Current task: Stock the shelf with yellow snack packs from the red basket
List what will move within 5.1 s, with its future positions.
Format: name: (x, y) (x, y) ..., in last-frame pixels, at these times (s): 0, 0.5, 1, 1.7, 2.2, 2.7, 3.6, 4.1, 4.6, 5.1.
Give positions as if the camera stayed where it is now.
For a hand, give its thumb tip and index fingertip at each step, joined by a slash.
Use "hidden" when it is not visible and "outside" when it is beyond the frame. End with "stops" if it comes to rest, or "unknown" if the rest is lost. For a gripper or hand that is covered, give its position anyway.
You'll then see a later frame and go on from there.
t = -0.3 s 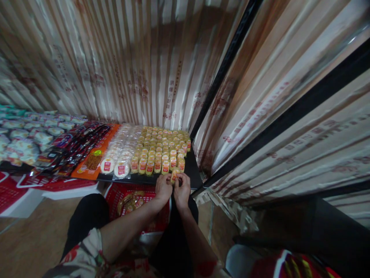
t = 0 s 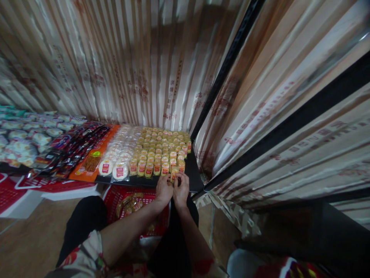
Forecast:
yellow snack pack: (174, 175) (173, 177) (173, 177) (174, 178) (173, 171) stops
right hand: (178, 178)/(176, 176) (176, 177)/(174, 176) (175, 178)/(173, 176) (175, 178)/(173, 177) (184, 174)/(184, 169) (178, 166)/(177, 158) (172, 159)/(174, 152) (179, 160)/(180, 152) (181, 161)/(188, 156) (178, 160)/(183, 153)

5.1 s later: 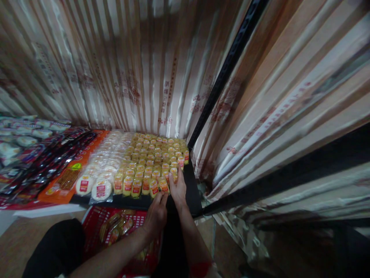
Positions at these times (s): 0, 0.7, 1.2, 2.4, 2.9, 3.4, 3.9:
left hand: (162, 206)/(170, 193) (162, 205)/(169, 193) (161, 208)/(168, 194) (159, 215)/(169, 205) (154, 220)/(164, 211) (149, 221)/(158, 212) (147, 220)/(156, 212)
right hand: (171, 174)/(178, 165) (175, 173)/(181, 165) (176, 185)/(179, 178) (171, 187)/(178, 177) (170, 188)/(177, 177) (168, 188)/(178, 177) (172, 187)/(178, 178)

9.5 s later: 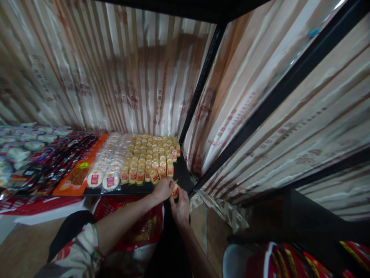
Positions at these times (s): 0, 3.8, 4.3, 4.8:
yellow snack pack: (175, 191) hidden (176, 160) (176, 160)

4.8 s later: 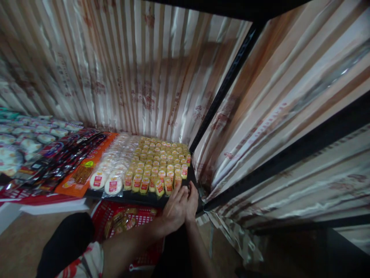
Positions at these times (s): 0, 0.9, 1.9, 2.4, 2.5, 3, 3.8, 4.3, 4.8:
left hand: (183, 202)/(192, 190) (158, 192)/(162, 180) (147, 183)/(144, 171) (146, 179)/(143, 167) (146, 180)/(143, 167) (145, 179)/(143, 166) (158, 159)/(154, 153) (166, 159)/(164, 153) (178, 164)/(175, 157)

